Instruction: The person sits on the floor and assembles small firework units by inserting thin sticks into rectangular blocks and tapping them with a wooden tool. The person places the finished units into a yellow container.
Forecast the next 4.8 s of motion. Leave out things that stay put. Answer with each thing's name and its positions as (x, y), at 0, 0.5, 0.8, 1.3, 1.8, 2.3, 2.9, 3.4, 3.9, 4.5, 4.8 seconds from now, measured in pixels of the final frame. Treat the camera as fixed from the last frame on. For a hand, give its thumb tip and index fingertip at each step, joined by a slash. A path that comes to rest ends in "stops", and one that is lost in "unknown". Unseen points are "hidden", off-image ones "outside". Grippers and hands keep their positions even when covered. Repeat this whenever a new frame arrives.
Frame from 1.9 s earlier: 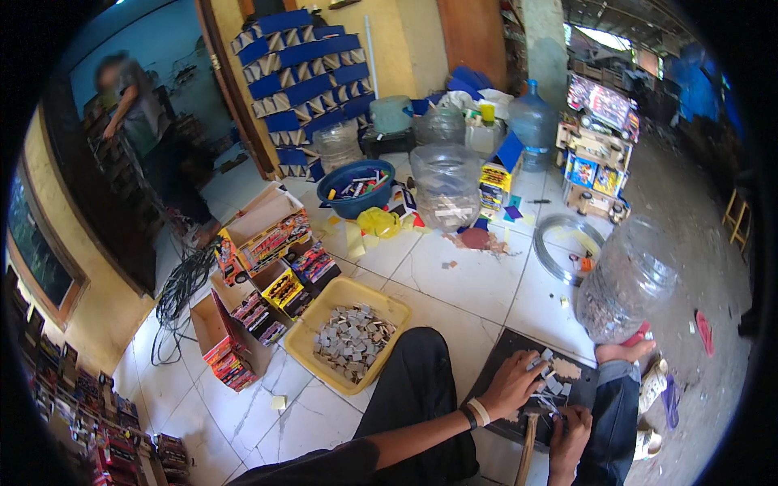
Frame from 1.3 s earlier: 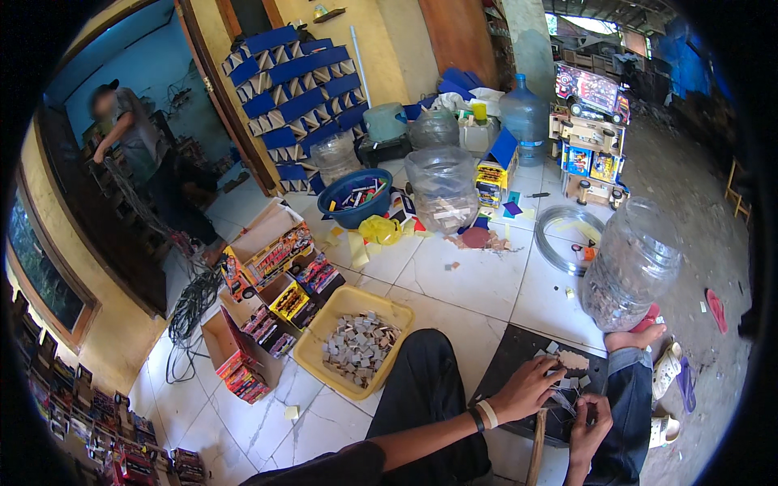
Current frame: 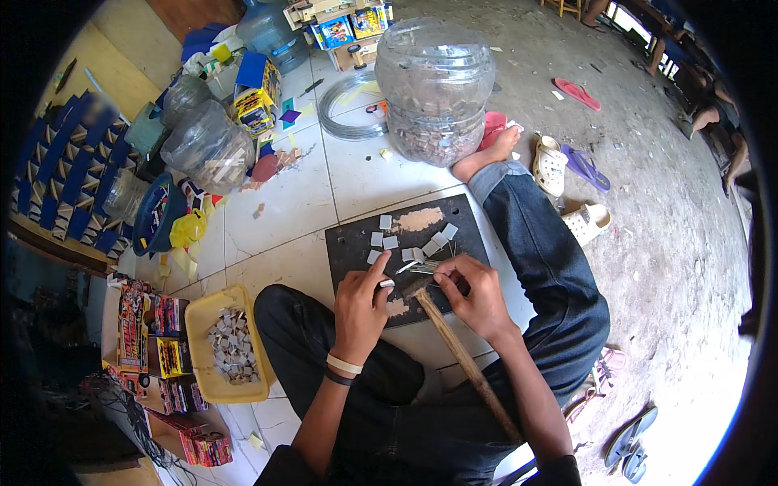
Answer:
wooden-handled hammer: (461, 352) (461, 352) (461, 352) (461, 352) (461, 352) (461, 352) (455, 348) (451, 345) (433, 322) (435, 328) (448, 347)
thin metal stick: (424, 272) (415, 280) (406, 301) (405, 309) (390, 294) (377, 281) hidden hidden hidden hidden hidden
left hand: (385, 290)/(388, 255) (389, 291)/(387, 257) (395, 304)/(400, 294) (392, 312)/(400, 306) (377, 303)/(381, 298) (375, 279)/(372, 273) (378, 283)/(376, 276) (382, 284)/(383, 278) (387, 286)/(383, 278) (390, 284)/(387, 278) (377, 283)/(374, 276)
right hand: (439, 278)/(440, 273) (434, 287)/(435, 281) (421, 308)/(420, 297) (427, 319)/(419, 307) (406, 312)/(402, 288) (394, 293)/(391, 284) (394, 294)/(392, 286) (456, 369)/(464, 344) (459, 367)/(449, 319) (457, 363)/(449, 316) (464, 378)/(461, 336)

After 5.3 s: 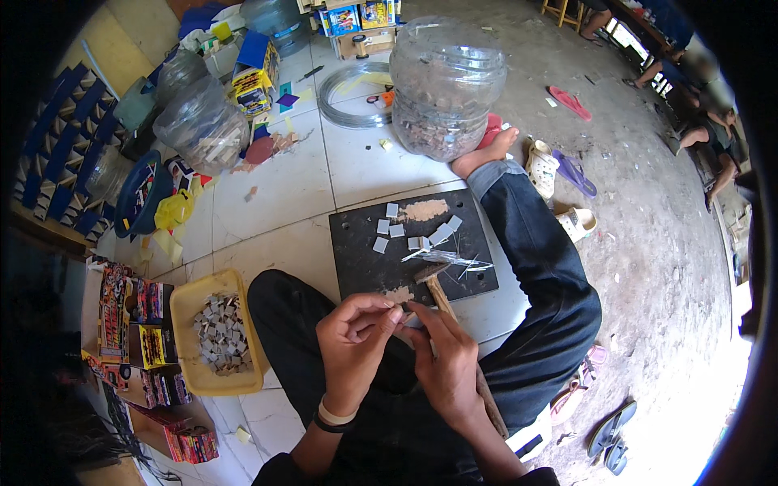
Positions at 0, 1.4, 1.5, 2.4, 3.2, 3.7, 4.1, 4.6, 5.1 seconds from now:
wooden-handled hammer: (479, 380) (447, 315) (441, 323) (452, 321) (477, 358) stops
small grey square block: (411, 320) (392, 287) (391, 288) (395, 286) hidden hidden hidden hidden hidden
small grey square block: (381, 244) (381, 244) (381, 244) (381, 244) (378, 244) (390, 283) stops
thin metal stick: hidden hidden hidden hidden hidden (431, 254) (444, 252) (449, 252) (415, 282)
left hand: (397, 312)/(391, 301) (388, 281)/(388, 274) (387, 282)/(387, 275) (389, 280)/(390, 275) (368, 252)/(360, 236) (381, 279)/(381, 270) (386, 283)/(378, 257) (386, 289)/(379, 256) (407, 296)/(402, 281)
right hand: (411, 332)/(412, 303) (465, 366)/(463, 318) (466, 369)/(456, 319) (478, 367)/(466, 321) (443, 263)/(442, 254) (441, 259)/(442, 253) (448, 254)/(451, 247) (450, 250)/(448, 249) (426, 272)/(424, 267)

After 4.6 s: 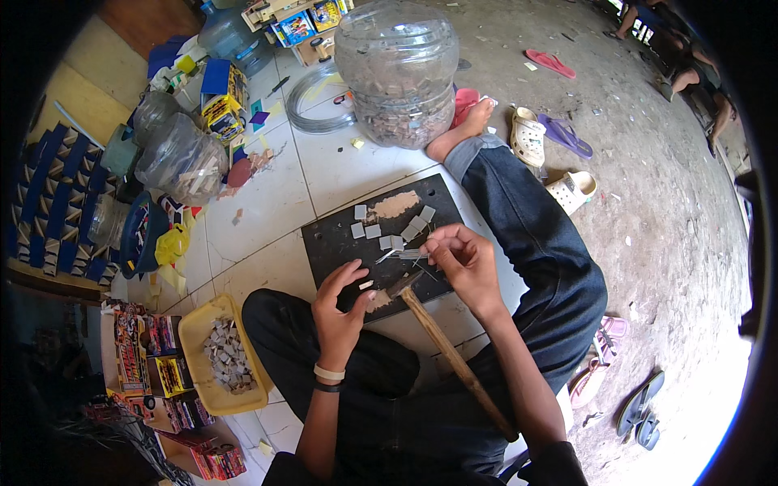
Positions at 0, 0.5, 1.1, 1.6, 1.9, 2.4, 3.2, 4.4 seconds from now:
thin metal stick: (427, 245) (392, 283) (387, 288) (387, 291) (393, 297) (369, 301) hidden hidden
left hand: (370, 292)/(357, 260) (386, 299)/(377, 285) (376, 293)/(381, 284) (375, 297)/(379, 289) (379, 305)/(381, 296) (362, 306)/(361, 295) (362, 279)/(360, 272) (367, 281)/(367, 272)
right hand: (427, 243)/(425, 242) (401, 271)/(399, 266) (392, 285)/(389, 278) (394, 293)/(394, 288) (400, 294)/(400, 287) (390, 300)/(382, 303) (384, 285)/(376, 278) (447, 358)/(449, 333)

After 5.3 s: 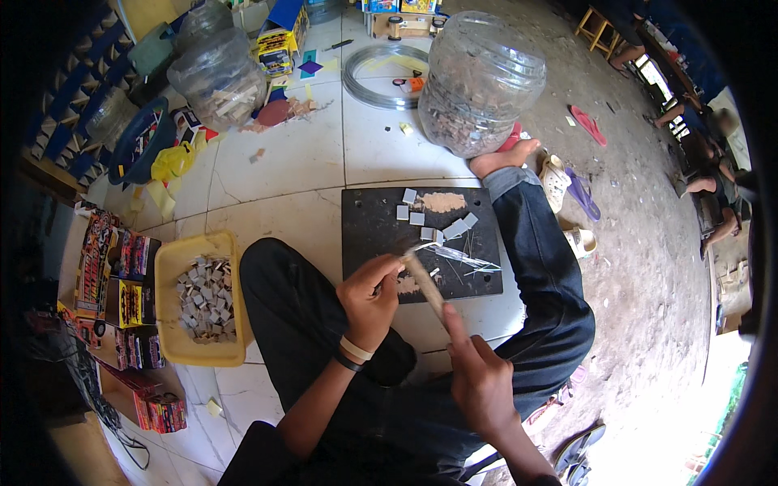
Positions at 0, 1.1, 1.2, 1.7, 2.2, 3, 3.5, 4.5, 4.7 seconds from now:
wooden-handled hammer: (442, 311) (446, 310) (439, 311) (456, 332) (460, 338) stops
small grey square block: (400, 266) (402, 271) (402, 272) (292, 255) hidden hidden hidden hidden hidden
small grey square block: (402, 213) (402, 213) (402, 213) (402, 213) (402, 213) (395, 253) stops
thin metal stick: hidden hidden hidden hidden hidden hidden (440, 265) (390, 324) (385, 327)
left hand: (391, 268)/(396, 259) (394, 272)/(396, 261) (394, 272)/(396, 260) (284, 259)/(285, 254) (347, 228)/(342, 214) (392, 260)/(391, 233) (393, 272)/(388, 239) (391, 322)/(389, 314) (382, 327)/(378, 323)
right hand: (462, 354)/(449, 305) (462, 351)/(449, 309) (462, 351)/(449, 308) (457, 349)/(458, 310) (466, 262)/(470, 253) (459, 257)/(465, 257) (446, 274)/(449, 269) (399, 334)/(399, 331) (390, 337)/(391, 335)

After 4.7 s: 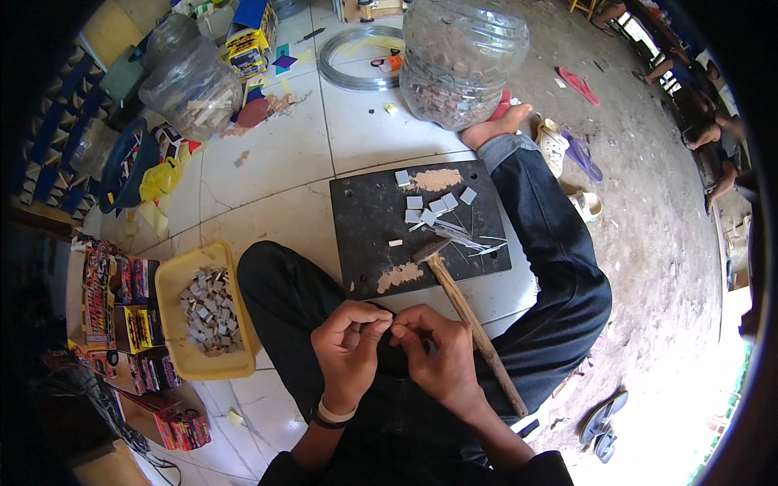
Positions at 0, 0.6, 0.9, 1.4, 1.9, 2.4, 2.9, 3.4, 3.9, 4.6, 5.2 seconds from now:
wooden-handled hammer: (469, 318) (469, 318) (469, 318) hidden hidden hidden hidden hidden hidden (464, 283) (443, 293)
thin metal stick: (391, 320) (384, 318) (374, 305) (367, 236) hidden hidden hidden hidden hidden hidden hidden
left hand: (387, 320)/(383, 316) (371, 327)/(378, 316) (363, 313)/(368, 301) (363, 243)/(362, 233) (382, 230)/(381, 226) (383, 232)/(382, 230) (381, 236)/(382, 232) (377, 233)/(378, 230) (379, 240)/(385, 232) (386, 243)/(388, 233) (387, 244)/(389, 234)
right hand: (397, 329)/(398, 326) (393, 321)/(395, 317) (386, 306)/(387, 303) (397, 251)/(395, 229) (399, 246)/(399, 235) (399, 245)/(398, 235) (398, 247)/(396, 241) (395, 248)/(395, 241) (404, 249)/(405, 231) (478, 342)/(471, 283) (466, 334)/(452, 286)

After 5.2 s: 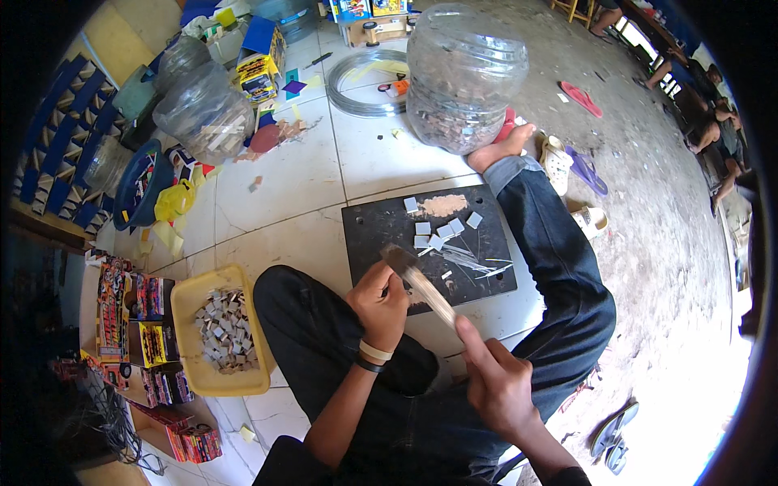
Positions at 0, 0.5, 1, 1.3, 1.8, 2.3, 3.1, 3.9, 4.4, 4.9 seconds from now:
wooden-handled hammer: (447, 316) (451, 303) (457, 326) (457, 341) (467, 353) stops
small grey square block: hidden hidden hidden hidden hidden hidden (398, 247) (391, 275) (402, 267) (408, 267)
thin metal stick: hidden hidden hidden hidden hidden hidden hidden (439, 254) (407, 251) (412, 252)
left hand: (397, 269)/(399, 259) (396, 265)/(399, 255) (397, 265)/(399, 256) (240, 317)/(229, 307) (427, 229)/(409, 200) (432, 226)/(427, 224) (394, 251)/(392, 247) (402, 268)/(399, 255) (403, 272)/(398, 257) (406, 269)/(408, 253)
right hand: (473, 353)/(458, 308) (475, 349)/(460, 301) (477, 347)/(473, 310) (474, 344)/(472, 314) (467, 258)/(467, 243) (466, 255)/(465, 250) (480, 240)/(479, 237) (449, 276)/(444, 251) (414, 253)/(406, 247) (419, 249)/(412, 245)

